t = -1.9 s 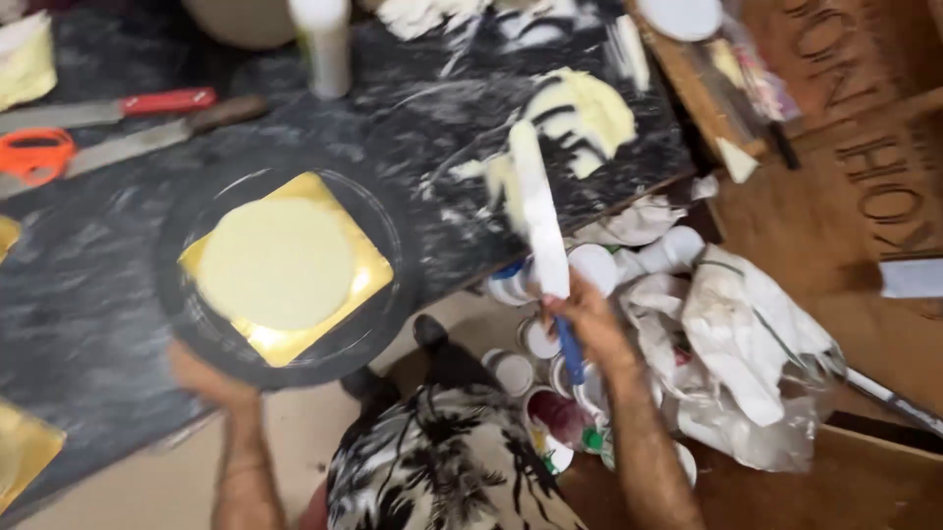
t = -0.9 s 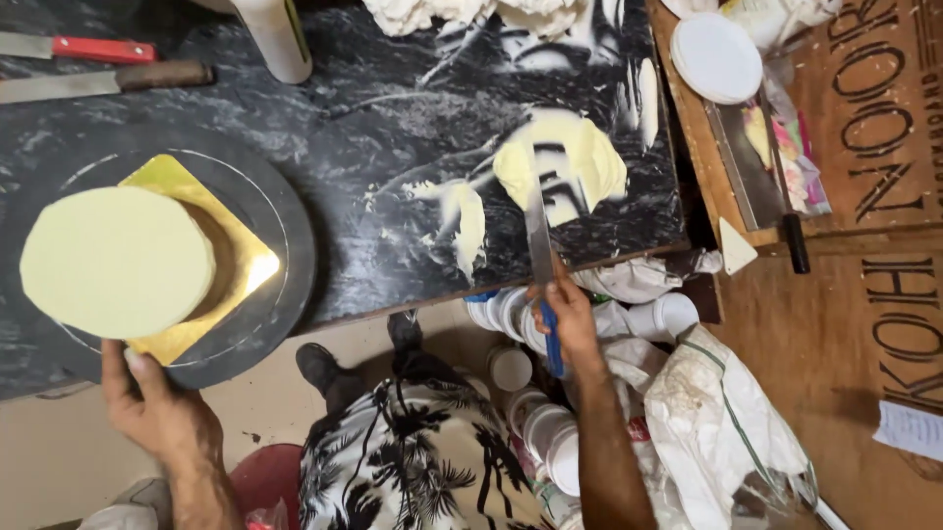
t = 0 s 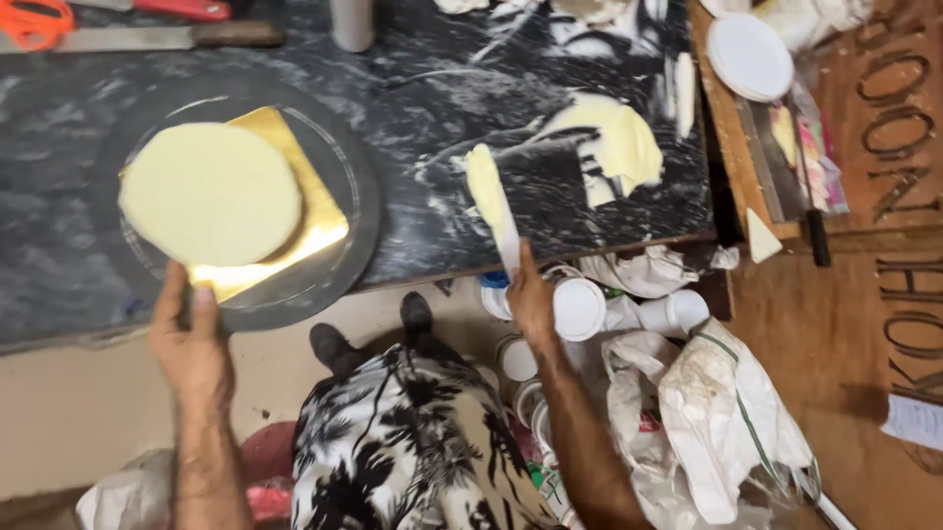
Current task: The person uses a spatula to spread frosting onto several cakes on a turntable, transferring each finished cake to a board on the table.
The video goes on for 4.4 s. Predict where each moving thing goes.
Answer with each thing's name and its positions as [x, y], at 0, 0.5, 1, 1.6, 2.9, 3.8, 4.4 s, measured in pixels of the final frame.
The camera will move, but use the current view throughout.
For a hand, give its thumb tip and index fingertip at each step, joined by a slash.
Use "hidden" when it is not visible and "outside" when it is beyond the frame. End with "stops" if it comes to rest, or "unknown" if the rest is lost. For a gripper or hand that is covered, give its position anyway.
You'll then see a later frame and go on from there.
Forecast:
blue-handled metal spatula: [507, 243] [578, 218] [485, 312] [567, 276] [567, 268] [207, 221] [222, 239]
round dark gray turntable: [239, 203] [254, 190] [238, 229] [176, 190] [241, 211] [294, 176] [226, 177]
pale yellow frosted cake on gold board: [214, 196] [254, 179] [232, 220] [149, 184] [279, 191] [306, 171] [237, 164]
left hand: [210, 286]/[178, 256] [236, 279]/[197, 247] [225, 315]/[186, 287] [181, 314]/[90, 303] [207, 323]/[204, 307] [276, 268]/[260, 267] [169, 210]/[150, 195]
right hand: [514, 270]/[522, 240] [548, 267]/[571, 243] [496, 338]/[492, 335] [573, 305]/[572, 278] [581, 293]/[568, 259] [194, 217]/[199, 212] [219, 234]/[213, 235]

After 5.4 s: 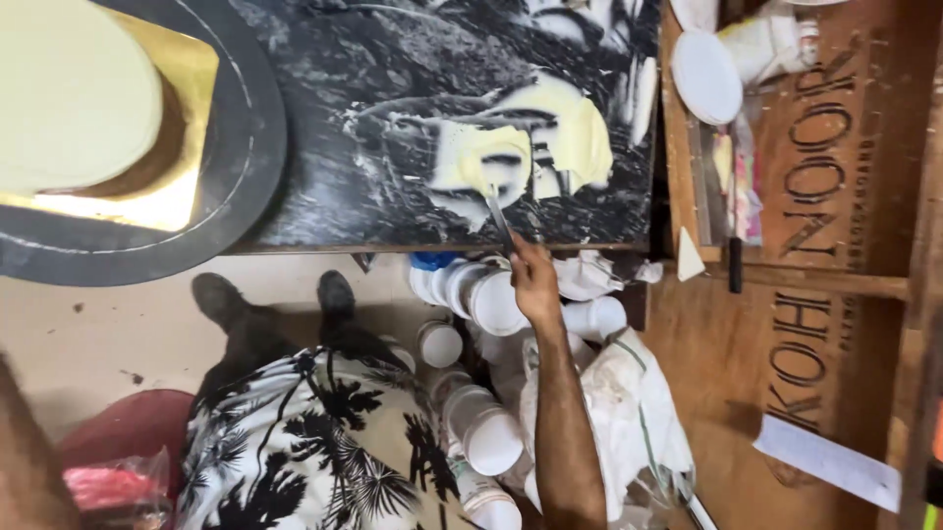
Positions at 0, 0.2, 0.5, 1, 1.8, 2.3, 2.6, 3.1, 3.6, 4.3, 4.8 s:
blue-handled metal spatula: [511, 247] [521, 258] [516, 218] [475, 288] outside outside outside outside [539, 250] [511, 218] [532, 222]
round dark gray turntable: [74, 110] [74, 110] [74, 110] [104, 140] [155, 129] [156, 116] [128, 122] [101, 114] [209, 122] [56, 94] [49, 93]
pale yellow frosted cake on gold board: [59, 88] [59, 88] [59, 88] [139, 108] [197, 128] [182, 100] [148, 102] [130, 95] [259, 100] [6, 72] [5, 64]
right hand: [516, 257]/[517, 230] [503, 279]/[504, 244] [515, 251]/[506, 219] [483, 302]/[474, 273] outside/[2, 57] outside outside outside [577, 319]/[550, 266] [519, 234]/[523, 210] [528, 243]/[537, 224]

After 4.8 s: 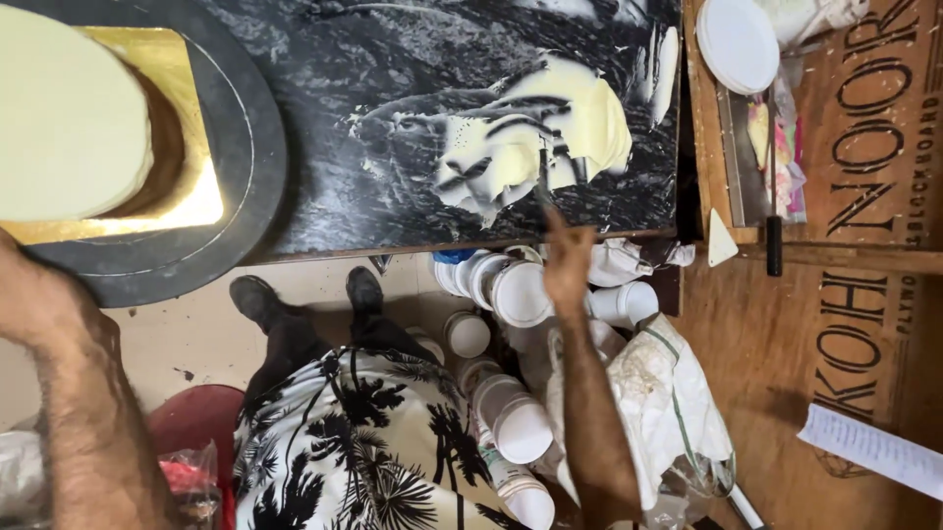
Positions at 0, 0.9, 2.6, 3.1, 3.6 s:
blue-handled metal spatula: [550, 209] [405, 140] [455, 215] [549, 270] [585, 239]
round dark gray turntable: [100, 140] [65, 152] [66, 161] [145, 154] hidden
pale yellow frosted cake on gold board: [62, 118] [90, 127] [98, 146] [113, 138] hidden
left hand: [4, 228]/[36, 202] [124, 276]/[126, 247] [36, 205]/outside [32, 229]/[1, 229] unknown
right hand: [547, 230]/[555, 211] [429, 174]/[410, 112] [463, 277]/[407, 187] [555, 313]/[561, 277] [586, 257]/[595, 227]

